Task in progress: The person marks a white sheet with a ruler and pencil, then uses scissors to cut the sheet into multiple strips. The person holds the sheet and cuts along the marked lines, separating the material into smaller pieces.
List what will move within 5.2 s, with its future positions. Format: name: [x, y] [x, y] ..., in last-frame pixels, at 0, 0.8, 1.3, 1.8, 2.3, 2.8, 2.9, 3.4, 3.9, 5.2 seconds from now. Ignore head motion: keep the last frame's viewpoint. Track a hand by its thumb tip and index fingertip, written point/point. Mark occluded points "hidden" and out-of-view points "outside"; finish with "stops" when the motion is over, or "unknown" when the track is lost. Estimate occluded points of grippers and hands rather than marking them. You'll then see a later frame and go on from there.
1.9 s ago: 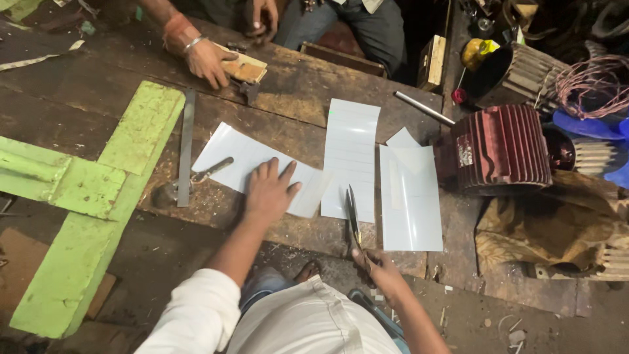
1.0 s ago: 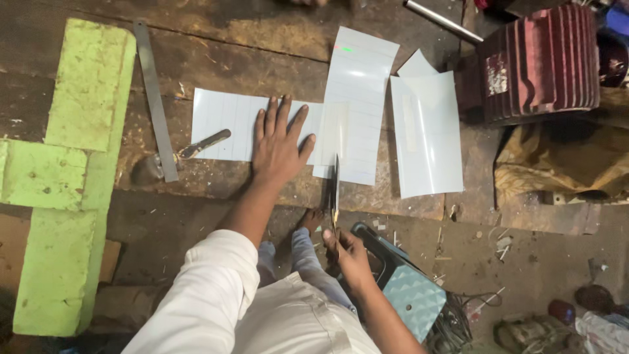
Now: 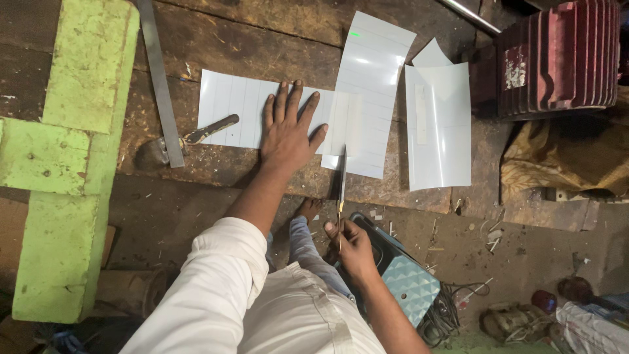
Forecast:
large scissors with brass handles: [341, 195] [344, 176] [346, 163] [346, 155] [349, 147] [352, 141] [358, 148] [345, 194] [343, 189] [345, 172]
left hand: [325, 126]/[314, 92] [316, 121]/[306, 89] [317, 120]/[307, 88] [317, 120]/[307, 89] [317, 121]/[308, 88] [315, 121]/[304, 90] [315, 122]/[306, 88] [314, 125]/[303, 91] [318, 126]/[305, 91] [312, 121]/[302, 89]
right hand: [329, 225]/[336, 241] [336, 202]/[340, 218] [337, 189]/[340, 205] [338, 176]/[337, 191] [338, 168]/[340, 182] [342, 162]/[344, 176] [350, 171]/[349, 183] [340, 223]/[336, 232] [335, 217]/[335, 232] [336, 197]/[339, 214]

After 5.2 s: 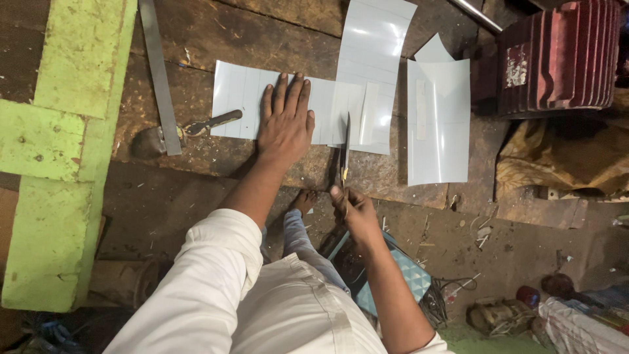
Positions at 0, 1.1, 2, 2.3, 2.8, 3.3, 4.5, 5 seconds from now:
large scissors with brass handles: [344, 165] [347, 142] [364, 126] [367, 177] [336, 201] [336, 198] [335, 199] [337, 189]
white sheet with pencil lines: [285, 106] [284, 106] [287, 106] [295, 108] [280, 127] hidden [281, 126] [282, 125]
small dark-handled knife: [213, 122] [213, 122] [213, 122] [213, 122] [194, 137] stops
left hand: [312, 113]/[304, 80] [313, 113]/[304, 82] [311, 114]/[303, 80] [318, 113]/[313, 81] [286, 140]/[273, 105] unknown
right hand: [334, 190]/[337, 207] [338, 162]/[340, 182] [353, 141]/[355, 158] [357, 204]/[355, 214] [331, 228]/[330, 239] [329, 225]/[330, 238] [324, 227]/[330, 241] [329, 215]/[331, 230]

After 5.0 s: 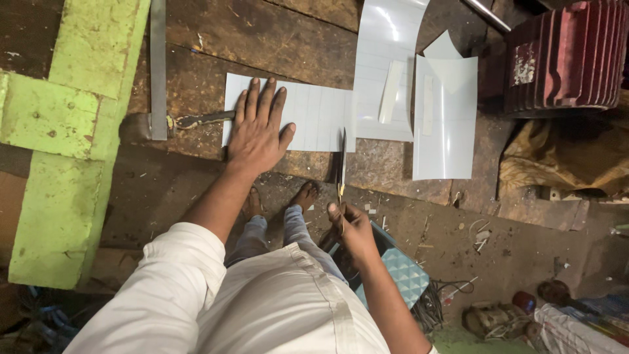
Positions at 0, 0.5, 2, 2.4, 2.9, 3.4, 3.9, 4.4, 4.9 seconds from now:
large scissors with brass handles: [341, 181] [343, 171] [345, 146] [348, 136] [354, 169] [331, 186] [329, 189] [329, 192] [346, 189]
left hand: [293, 125]/[279, 88] [292, 123]/[278, 87] [292, 122]/[278, 85] [292, 122]/[278, 85] [293, 119]/[277, 82] [303, 133]/[277, 83] [305, 133]/[277, 83] [304, 132]/[277, 82] [292, 126]/[271, 83]
right hand: [332, 207]/[334, 222] [333, 197]/[336, 213] [333, 166]/[341, 182] [337, 154]/[343, 172] [349, 195]/[349, 199] [324, 211]/[321, 225] [318, 216]/[322, 231] [317, 219]/[323, 233] [338, 216]/[337, 229]

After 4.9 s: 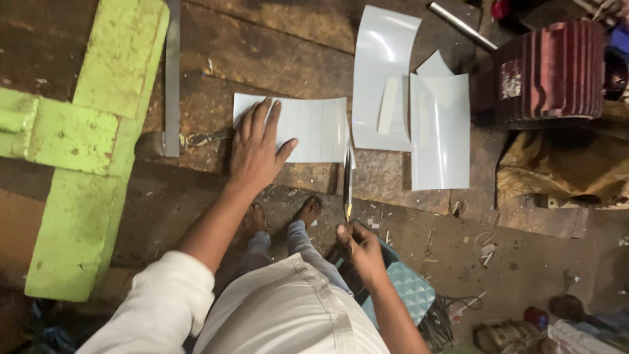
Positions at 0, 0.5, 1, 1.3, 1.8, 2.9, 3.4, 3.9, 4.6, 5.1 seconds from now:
large scissors with brass handles: [348, 202] [355, 134] [387, 113] [431, 105] [432, 166] [439, 161] [432, 157] [451, 144] [448, 127] [392, 166]
white sheet with pencil lines: [291, 129] [290, 126] [314, 117] [318, 79] [359, 12] [375, 35] [372, 52] [399, 77] [369, 73] [350, 17]
long glossy white sheet: [383, 79] [390, 58] [419, 112] stops
left hand: [296, 142]/[275, 103] [314, 179]/[300, 186] [318, 142]/[334, 139] [381, 123]/[371, 105] [477, 79]/[443, 66] [487, 106]/[458, 95] [478, 118]/[452, 111] [471, 146]/[448, 134] [433, 126]/[413, 107] [417, 73]/[395, 61]
right hand: [341, 228]/[341, 241] [340, 155]/[350, 155] [366, 151]/[364, 153] [408, 156]/[404, 163] [431, 227]/[406, 209] [423, 216]/[414, 213] [407, 203]/[415, 211] [421, 197]/[415, 198] [424, 170]/[407, 176] [383, 227]/[370, 213]

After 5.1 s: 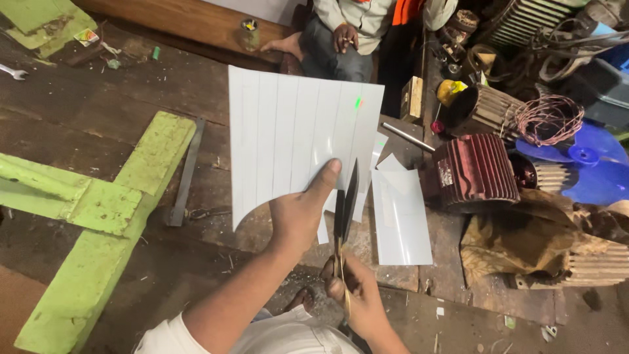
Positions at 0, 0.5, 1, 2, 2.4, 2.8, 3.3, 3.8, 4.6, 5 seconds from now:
large scissors with brass handles: [341, 236] [329, 240] [334, 230] [356, 220] [354, 207] [326, 239] [320, 238] [328, 230] [343, 224] [352, 214]
white sheet with pencil lines: [302, 138] [286, 135] [292, 147] [303, 175] [300, 165] [284, 140] [294, 132] [299, 142] [310, 166] [317, 174]
left hand: [335, 168]/[328, 162] [323, 169]/[320, 162] [323, 184]/[321, 177] [317, 205]/[316, 196] [316, 197]/[312, 186] [305, 169]/[301, 161] [311, 164]/[310, 159] [317, 172]/[315, 166] [331, 199]/[326, 194] [333, 205]/[330, 197]
right hand: [331, 284]/[329, 278] [308, 280]/[314, 285] [307, 269]/[316, 276] [326, 259]/[326, 264] [330, 241]/[328, 251] [316, 283]/[307, 277] [301, 283]/[302, 281] [308, 274]/[308, 276] [316, 260]/[317, 264] [325, 247]/[324, 255]

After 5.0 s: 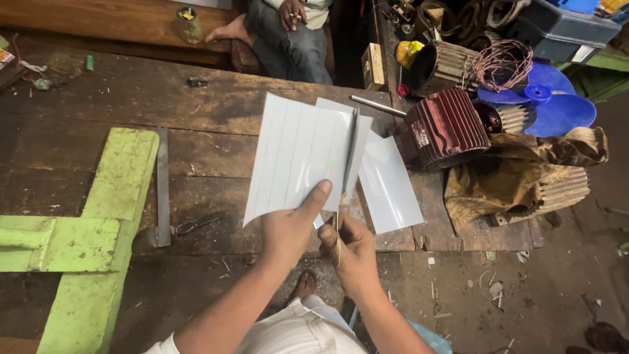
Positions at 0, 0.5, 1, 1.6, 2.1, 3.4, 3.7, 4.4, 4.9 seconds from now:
large scissors with brass handles: [343, 193] [339, 190] [330, 217] [316, 226] [317, 225] [343, 206] [357, 190] [355, 185] [350, 212]
white sheet with pencil lines: [302, 160] [287, 151] [269, 132] [281, 122] [281, 123] [308, 150] [322, 153] [308, 145] [326, 119]
left hand: [325, 188]/[319, 180] [301, 184]/[304, 185] [289, 165]/[282, 158] [300, 158]/[298, 157] [299, 160]/[296, 156] [310, 179]/[300, 165] [325, 179]/[315, 173] [320, 168]/[307, 163] [337, 147]/[327, 141]
right hand: [324, 230]/[323, 237] [327, 224]/[326, 237] [330, 253]/[320, 255] [308, 271]/[310, 270] [305, 269]/[313, 274] [327, 250]/[331, 256] [345, 235]/[343, 242] [356, 217]/[346, 227] [359, 255]/[349, 255]

